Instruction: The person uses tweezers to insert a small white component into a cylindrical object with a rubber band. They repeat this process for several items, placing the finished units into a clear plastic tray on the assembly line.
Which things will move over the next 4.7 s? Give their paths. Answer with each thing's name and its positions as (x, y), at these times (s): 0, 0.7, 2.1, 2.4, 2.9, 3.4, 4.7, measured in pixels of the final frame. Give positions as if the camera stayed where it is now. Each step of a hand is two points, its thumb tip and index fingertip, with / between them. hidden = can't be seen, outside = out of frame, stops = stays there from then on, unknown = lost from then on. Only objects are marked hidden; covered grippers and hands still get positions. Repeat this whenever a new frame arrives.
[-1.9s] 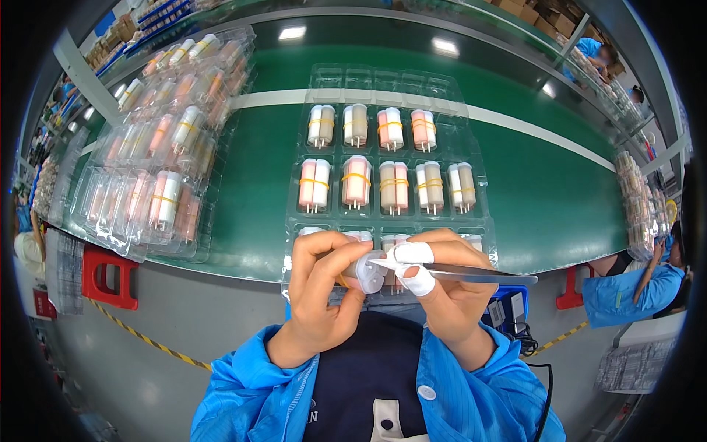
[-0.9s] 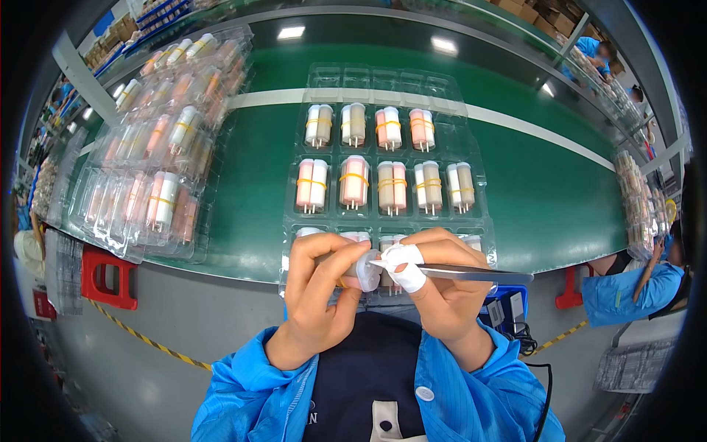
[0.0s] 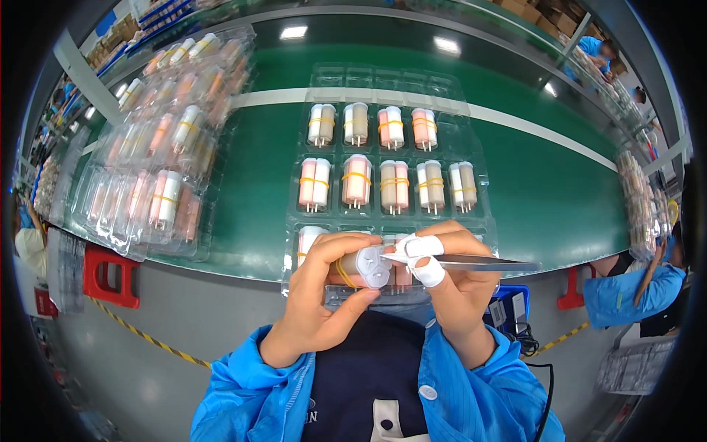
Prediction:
metal tweezers with white tips: (462, 262) (467, 271) (469, 268) (471, 248) (469, 253) (465, 256) (458, 259)
rubber-banded bundle of three cylinders: (356, 269) (359, 272) (363, 277) (358, 274) (346, 266) (344, 273) (350, 286)
left hand: (378, 291)/(365, 243) (378, 293)/(368, 248) (378, 293)/(373, 257) (375, 297)/(364, 249) (326, 271)/(357, 226) (306, 258)/(368, 231) (317, 271)/(378, 253)
right hand: (411, 268)/(413, 249) (413, 271)/(417, 251) (411, 270)/(408, 256) (424, 260)/(421, 245) (435, 259)/(433, 240) (426, 266)/(424, 248) (418, 271)/(418, 252)

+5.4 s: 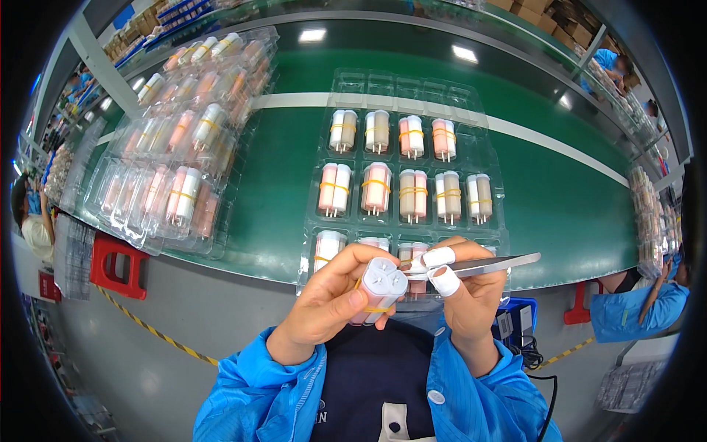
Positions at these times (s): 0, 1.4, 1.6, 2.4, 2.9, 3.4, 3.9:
metal tweezers with white tips: (471, 267) (540, 240) (544, 241) (538, 239) (542, 244) (541, 239) (543, 274)
rubber-banded bundle of three cylinders: (377, 291) (473, 129) (471, 128) (471, 143) stops
rubber-banded bundle of three cylinders: (150, 90) (150, 90) (150, 90) (144, 87) (143, 71) (297, 234) (392, 266)
left hand: (361, 291)/(393, 260) (483, 132)/(472, 115) (487, 148)/(473, 134) (154, 78)/(141, 77) (152, 76)/(142, 62) (331, 273)/(290, 165) (401, 290)/(401, 229)
right hand: (432, 278)/(434, 259) (525, 230)/(523, 222) (529, 231)/(527, 223) (526, 227)/(523, 222) (532, 234)/(532, 222) (530, 230)/(531, 219) (531, 280)/(530, 253)

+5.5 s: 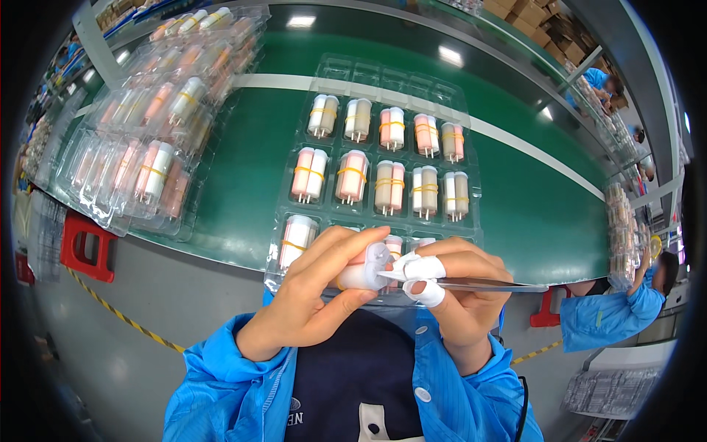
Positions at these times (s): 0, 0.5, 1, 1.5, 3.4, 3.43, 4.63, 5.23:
metal tweezers with white tips: (464, 283) (468, 283) (466, 280) (465, 277) (499, 280) (492, 284) (459, 283) (457, 258)
left hand: (370, 295)/(384, 232) (369, 297)/(393, 239) (370, 309)/(389, 244) (375, 311)/(384, 245) (368, 299)/(374, 236) (370, 298)/(373, 229) (367, 281)/(377, 230) (361, 277)/(384, 239)
right hand: (407, 286)/(411, 265) (409, 291)/(407, 272) (410, 285)/(414, 260) (411, 278)/(414, 258) (442, 289)/(442, 260) (438, 293)/(438, 262) (403, 278)/(406, 258) (405, 271)/(401, 259)

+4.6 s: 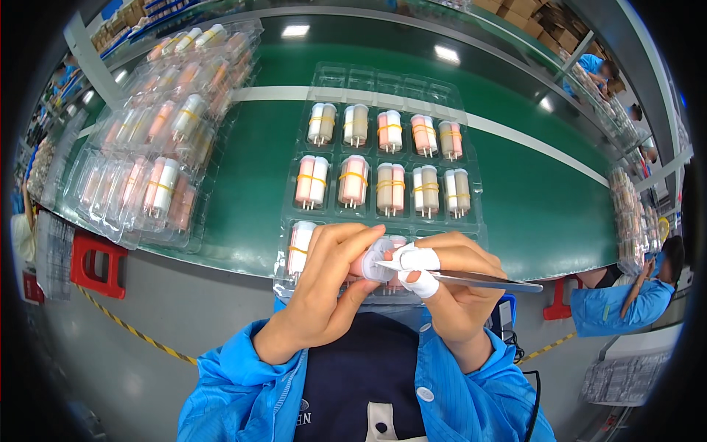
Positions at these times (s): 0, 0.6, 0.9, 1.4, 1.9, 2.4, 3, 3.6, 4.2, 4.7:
metal tweezers with white tips: (461, 277) (458, 253) (467, 266) (461, 271) (462, 274) (459, 242) (464, 272) stops
left hand: (373, 282)/(378, 230) (367, 278)/(387, 239) (373, 282)/(373, 235) (370, 278)/(371, 235) (369, 276)/(371, 235) (371, 275)/(385, 243) (375, 282)/(358, 233) (367, 279)/(363, 246) (366, 277)/(368, 245) (368, 276)/(371, 249)
right hand: (406, 276)/(407, 255) (408, 268)/(403, 257) (416, 268)/(421, 243) (405, 266)/(409, 243) (405, 263)/(406, 246) (412, 257)/(407, 247) (411, 281)/(417, 243) (408, 278)/(415, 252) (407, 271)/(413, 249) (408, 275)/(412, 255)

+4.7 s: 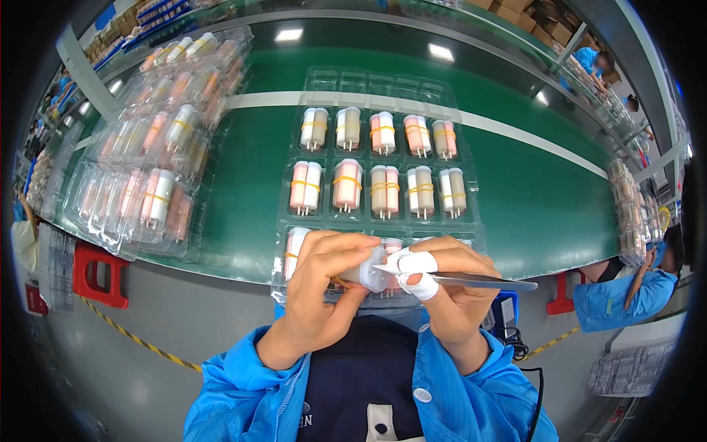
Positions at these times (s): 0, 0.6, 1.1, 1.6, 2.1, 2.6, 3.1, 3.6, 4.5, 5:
metal tweezers with white tips: (456, 278) (454, 278) (465, 246) (467, 260) (464, 256) (457, 254) (465, 259) (457, 270) (463, 269) (491, 244)
left hand: (365, 280)/(366, 254) (364, 282)/(365, 248) (359, 278)/(367, 250) (371, 283)/(364, 232) (366, 275)/(364, 235) (359, 275)/(359, 239) (367, 284)/(365, 237) (371, 287)/(372, 243) (365, 288)/(377, 250) (355, 280)/(355, 226)
right hand: (403, 278)/(406, 259) (401, 273)/(397, 257) (411, 259)/(402, 253) (436, 270)/(426, 252) (427, 259)/(422, 242) (417, 260)/(413, 239) (422, 264)/(422, 242) (401, 271)/(407, 249) (408, 268)/(403, 255) (451, 247)/(449, 232)

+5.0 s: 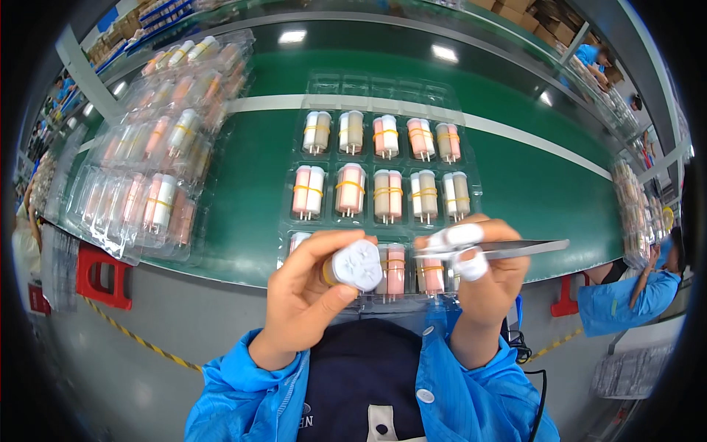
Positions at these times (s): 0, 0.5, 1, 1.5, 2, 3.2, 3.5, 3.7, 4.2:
metal tweezers with white tips: (494, 250) (506, 246) (541, 228) (542, 229) (541, 229) (536, 234) (535, 232) (535, 233) (530, 236)
rubber-banded bundle of three cylinders: (350, 269) (351, 266) (328, 257) (307, 227) (317, 234) (320, 253) (325, 246) (325, 247) (331, 152)
left hand: (357, 286)/(356, 232) (342, 274)/(362, 227) (333, 281)/(333, 223) (312, 248)/(309, 205) (338, 256)/(314, 200) (283, 232)/(335, 211) (293, 241)/(331, 212) (302, 243)/(335, 213) (336, 151)/(343, 123)
right hand: (453, 254)/(451, 238) (487, 240)/(477, 225) (525, 215)/(524, 206) (528, 213)/(528, 208) (525, 213)/(526, 208) (521, 220)/(521, 212) (521, 220)/(521, 213) (521, 221)/(520, 214) (516, 224)/(518, 217)

